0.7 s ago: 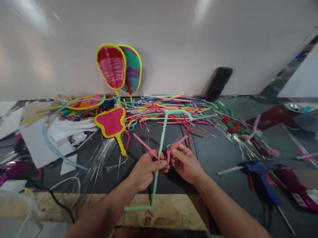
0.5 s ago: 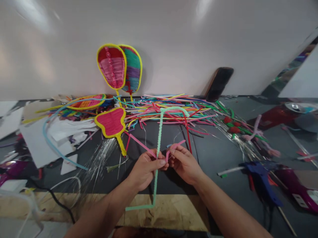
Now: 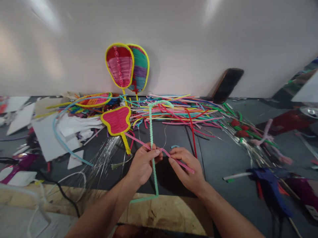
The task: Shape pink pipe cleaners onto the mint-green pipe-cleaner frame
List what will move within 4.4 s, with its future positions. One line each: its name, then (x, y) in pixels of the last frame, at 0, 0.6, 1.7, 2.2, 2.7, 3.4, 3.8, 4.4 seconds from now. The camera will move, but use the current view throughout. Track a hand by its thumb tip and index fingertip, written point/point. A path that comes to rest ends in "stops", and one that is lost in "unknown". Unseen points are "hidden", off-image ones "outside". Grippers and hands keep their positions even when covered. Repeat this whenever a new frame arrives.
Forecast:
mint-green pipe-cleaner frame: (153, 152) (163, 159) (158, 154) (159, 155) (162, 157) (158, 154) (162, 156) (169, 152)
pink pipe cleaner: (160, 150) (166, 160) (161, 154) (164, 155) (167, 157) (164, 156) (166, 156) (169, 149)
left hand: (162, 151)/(156, 149) (174, 164)/(168, 163) (168, 156)/(162, 154) (171, 157)/(163, 157) (174, 160)/(167, 159) (169, 157)/(161, 155) (172, 160)/(166, 155) (158, 148)/(154, 133)
right hand: (172, 160)/(169, 161) (178, 156)/(175, 155) (173, 154)/(170, 152) (171, 153)/(171, 156) (172, 154)/(173, 147) (171, 157)/(168, 149) (172, 153)/(172, 152) (180, 146)/(178, 148)

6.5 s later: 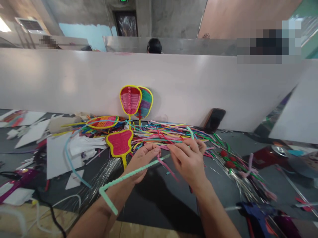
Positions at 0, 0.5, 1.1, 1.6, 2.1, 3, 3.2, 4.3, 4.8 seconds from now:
mint-green pipe-cleaner frame: (153, 163) (154, 164) (157, 179) (155, 168) (162, 155) (158, 163) (155, 163) (158, 168) (157, 171)
pink pipe cleaner: (160, 158) (159, 160) (168, 170) (163, 156) (164, 146) (159, 148) (158, 145) (161, 153) (161, 157)
left hand: (160, 148)/(159, 153) (161, 150)/(159, 153) (167, 170)/(167, 174) (165, 155)/(163, 158) (163, 154)/(165, 153) (165, 152)/(165, 155) (161, 147)/(163, 152) (160, 151)/(160, 158) (160, 154)/(159, 161)
right hand: (172, 149)/(167, 147) (173, 152)/(169, 152) (178, 156)/(173, 157) (185, 149)/(181, 141) (167, 152)/(164, 151) (168, 151)/(163, 151) (178, 148)/(172, 144) (171, 152)/(163, 143) (171, 154)/(161, 146)

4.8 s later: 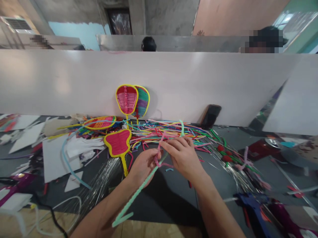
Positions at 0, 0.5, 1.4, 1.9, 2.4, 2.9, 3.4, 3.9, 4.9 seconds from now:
mint-green pipe-cleaner frame: (156, 168) (155, 171) (155, 165) (154, 161) (152, 180) (159, 179) (162, 172) (155, 157) hidden
pink pipe cleaner: (159, 154) (158, 165) (160, 159) (160, 150) (169, 161) (171, 164) (166, 151) (164, 151) (168, 150)
left hand: (158, 151)/(157, 158) (162, 154)/(159, 159) (162, 150)/(161, 154) (160, 150)/(159, 154) (166, 164)/(170, 168) (171, 165)/(172, 170) (169, 157)/(168, 161) (160, 152)/(163, 152) unknown
right hand: (169, 151)/(159, 143) (167, 150)/(162, 149) (174, 145)/(169, 145) (174, 149)/(172, 152) (175, 147)/(174, 149) (172, 149)/(171, 149) (179, 143)/(177, 132) (164, 151)/(161, 150) (178, 145)/(177, 145)

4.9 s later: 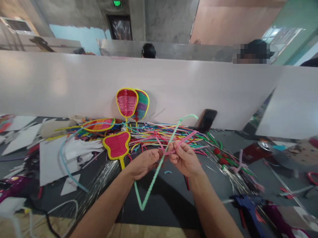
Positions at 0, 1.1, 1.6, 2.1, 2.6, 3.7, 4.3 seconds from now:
mint-green pipe-cleaner frame: hidden (152, 151) (152, 151) (150, 151) (152, 151) (151, 151) (146, 148)
pink pipe cleaner: (167, 151) (156, 152) (156, 152) (155, 152) (155, 154) (154, 154) (143, 151)
right hand: (177, 147)/(176, 147) (166, 147)/(162, 148) (169, 146)/(168, 144) (167, 147)/(165, 146) (164, 150)/(162, 150) (169, 147)/(166, 140) (167, 148)/(164, 149)

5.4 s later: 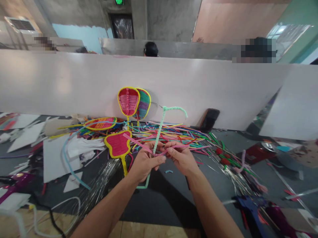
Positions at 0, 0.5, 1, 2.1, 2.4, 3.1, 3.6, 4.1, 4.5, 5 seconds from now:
mint-green pipe-cleaner frame: (155, 151) (158, 150) (160, 152) (163, 154) (149, 168) (148, 195) (148, 190) (147, 189) (148, 192) (149, 197)
pink pipe cleaner: (157, 154) (159, 151) (160, 149) (162, 151) (148, 170) (148, 191) (150, 191) (148, 190) (149, 192) (151, 198)
left hand: (167, 157)/(162, 146) (165, 153)/(164, 154) (165, 154)/(164, 154) (164, 164)/(167, 152) (157, 160)/(157, 154) (160, 179)/(161, 183) (162, 181)/(163, 185) (160, 179)/(159, 183) (162, 181)/(161, 185) (163, 190)/(164, 192)
right hand: (168, 149)/(167, 147) (167, 149)/(165, 149) (166, 148)/(166, 150) (172, 145)/(169, 146) (158, 159)/(156, 158) (167, 172)/(165, 172) (169, 177)/(167, 175) (171, 177)/(168, 177) (168, 184)/(163, 185) (164, 176)/(169, 170)

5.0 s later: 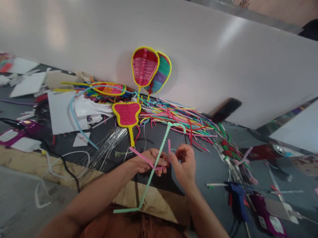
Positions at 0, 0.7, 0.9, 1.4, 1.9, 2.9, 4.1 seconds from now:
mint-green pipe-cleaner frame: (155, 167) (154, 167) (153, 162) (155, 166) (155, 169) (152, 158) (151, 159)
pink pipe cleaner: (156, 167) (156, 168) (155, 162) (156, 168) (157, 170) (153, 159) (152, 160)
left hand: (170, 164)/(168, 165) (170, 164)/(170, 167) (169, 156)/(167, 159) (171, 164)/(169, 166) (172, 167)/(170, 170) (167, 152)/(164, 155) (167, 153)/(164, 156)
right hand: (171, 152)/(176, 148) (175, 154)/(172, 147) (172, 154)/(171, 152) (168, 155)/(172, 144) (172, 157)/(170, 150) (174, 153)/(171, 154) (174, 154)/(173, 155)

